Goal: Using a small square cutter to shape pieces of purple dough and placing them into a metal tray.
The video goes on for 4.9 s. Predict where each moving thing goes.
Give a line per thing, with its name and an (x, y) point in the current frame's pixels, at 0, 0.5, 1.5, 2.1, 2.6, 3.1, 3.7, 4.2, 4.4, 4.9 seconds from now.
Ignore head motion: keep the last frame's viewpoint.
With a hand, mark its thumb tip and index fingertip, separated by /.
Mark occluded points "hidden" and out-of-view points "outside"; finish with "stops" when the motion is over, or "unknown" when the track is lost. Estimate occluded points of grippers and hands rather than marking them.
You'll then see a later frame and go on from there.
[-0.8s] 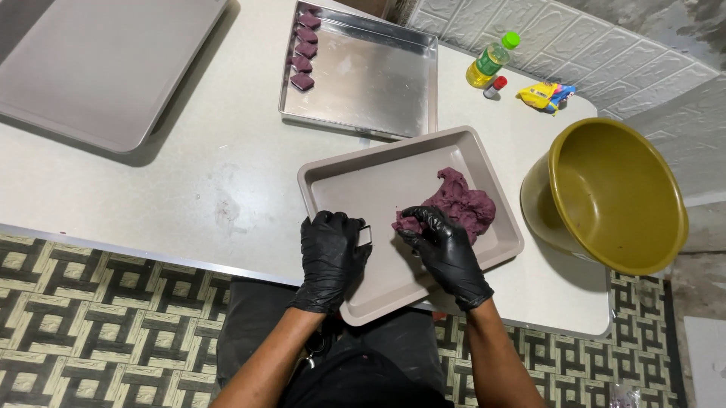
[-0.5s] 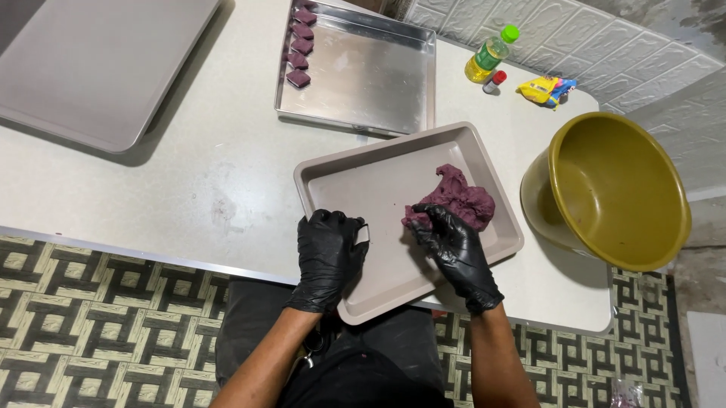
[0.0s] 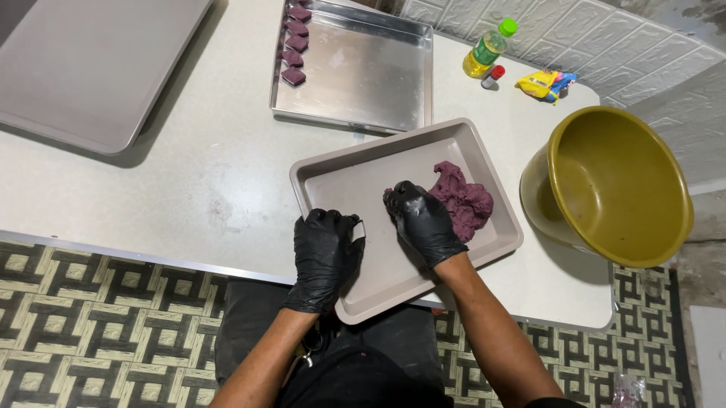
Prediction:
small piece of purple dough: (391, 195) (381, 227) (385, 232) (370, 227) (364, 230) (363, 233) (363, 232) (361, 229) (361, 228) (369, 230)
left hand: (360, 243)/(355, 222) (360, 244)/(355, 222) (363, 245)/(357, 217) (359, 243)/(356, 223) (358, 236)/(354, 231) (361, 244)/(358, 226) (361, 245)/(361, 224) (362, 249)/(373, 227) (362, 256)/(373, 229) (360, 242)/(369, 215)
right hand: (394, 205)/(390, 201) (380, 241)/(378, 231) (383, 234)/(382, 215) (360, 231)/(356, 214) (362, 235)/(360, 226) (375, 245)/(373, 230) (382, 240)/(382, 222) (370, 243)/(370, 226) (372, 245)/(370, 235) (418, 225)/(418, 219)

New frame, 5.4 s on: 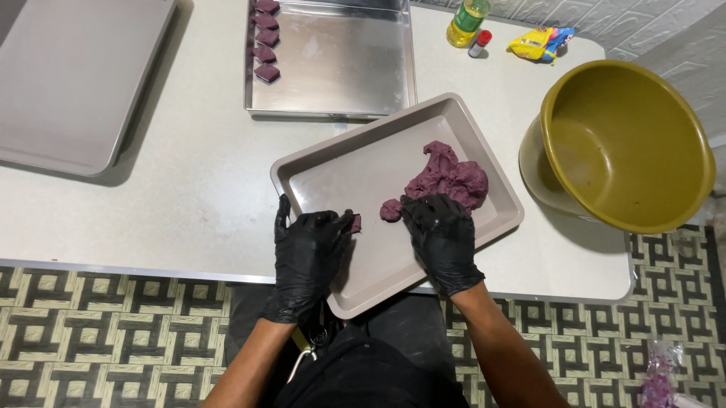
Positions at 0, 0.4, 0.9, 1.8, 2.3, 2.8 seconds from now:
left hand: (352, 237)/(353, 214) (351, 246)/(342, 200) (345, 233)/(342, 216) (369, 271)/(350, 222) (349, 247)/(328, 193) (374, 272)/(352, 214)
right hand: (406, 212)/(421, 198) (352, 227)/(355, 202) (353, 216)/(350, 212) (349, 237)/(345, 211) (346, 238)/(349, 201) (351, 235)/(350, 209)

